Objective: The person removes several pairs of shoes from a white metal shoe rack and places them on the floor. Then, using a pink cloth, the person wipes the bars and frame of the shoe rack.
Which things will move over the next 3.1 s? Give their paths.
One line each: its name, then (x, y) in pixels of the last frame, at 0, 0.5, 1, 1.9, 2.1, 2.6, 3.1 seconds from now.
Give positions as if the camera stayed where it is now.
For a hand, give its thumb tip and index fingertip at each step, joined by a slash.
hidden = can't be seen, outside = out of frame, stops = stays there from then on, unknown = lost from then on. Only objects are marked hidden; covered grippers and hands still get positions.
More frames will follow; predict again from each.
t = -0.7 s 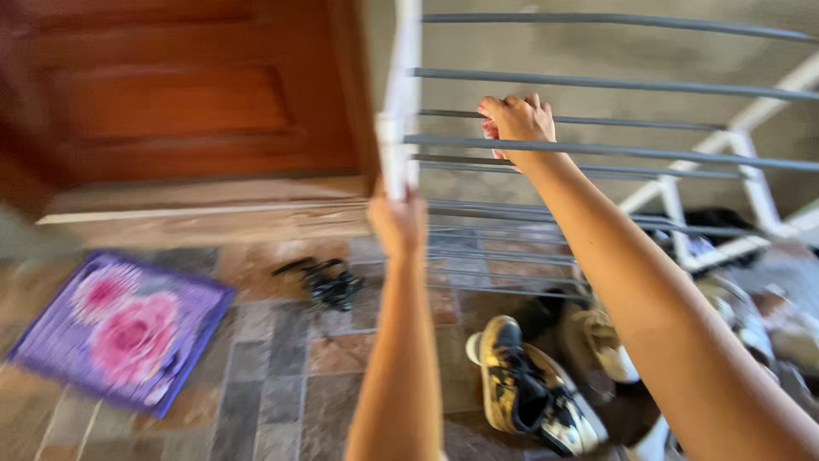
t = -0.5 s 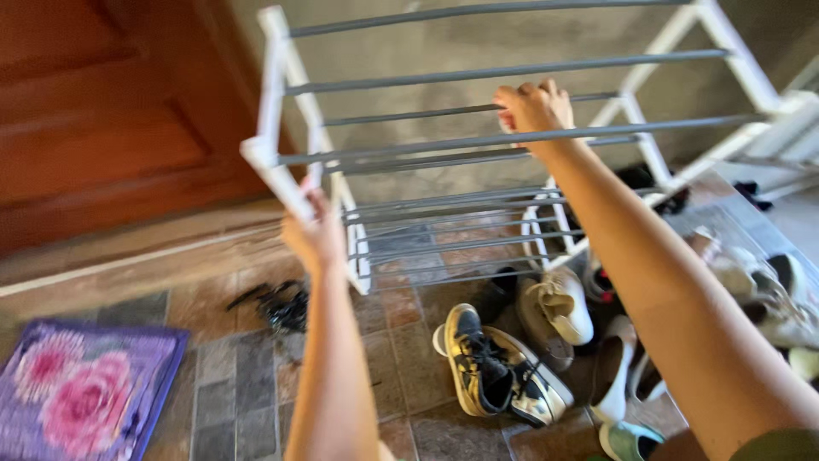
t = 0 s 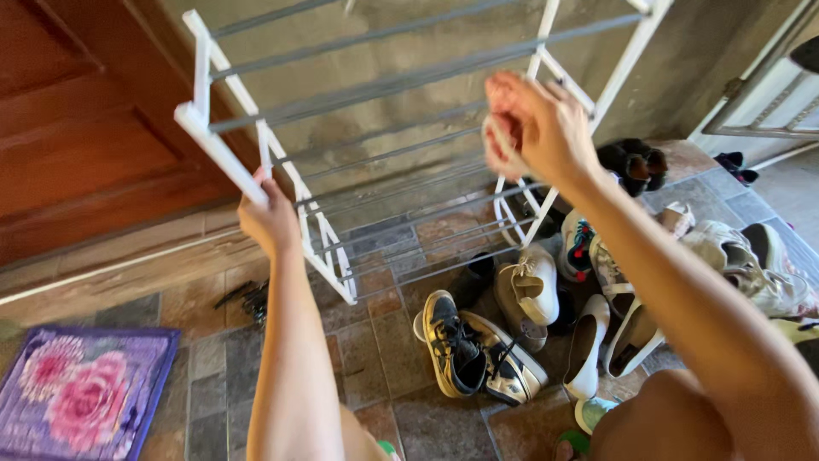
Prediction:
pink cloth: (504, 138) (436, 173) (362, 199) (495, 189) (518, 186) (378, 255) hidden
left hand: (267, 177)/(264, 168) (293, 198)/(278, 190) (291, 224)/(292, 215) (292, 220)/(287, 218) (291, 219)/(291, 218) (301, 215)/(299, 214) (295, 222)/(295, 220)
right hand: (513, 103)/(498, 77) (440, 176)/(422, 159) (376, 210)/(371, 208) (482, 209)/(480, 182) (516, 197)/(532, 175) (342, 262)/(318, 235) (514, 219)/(500, 187)

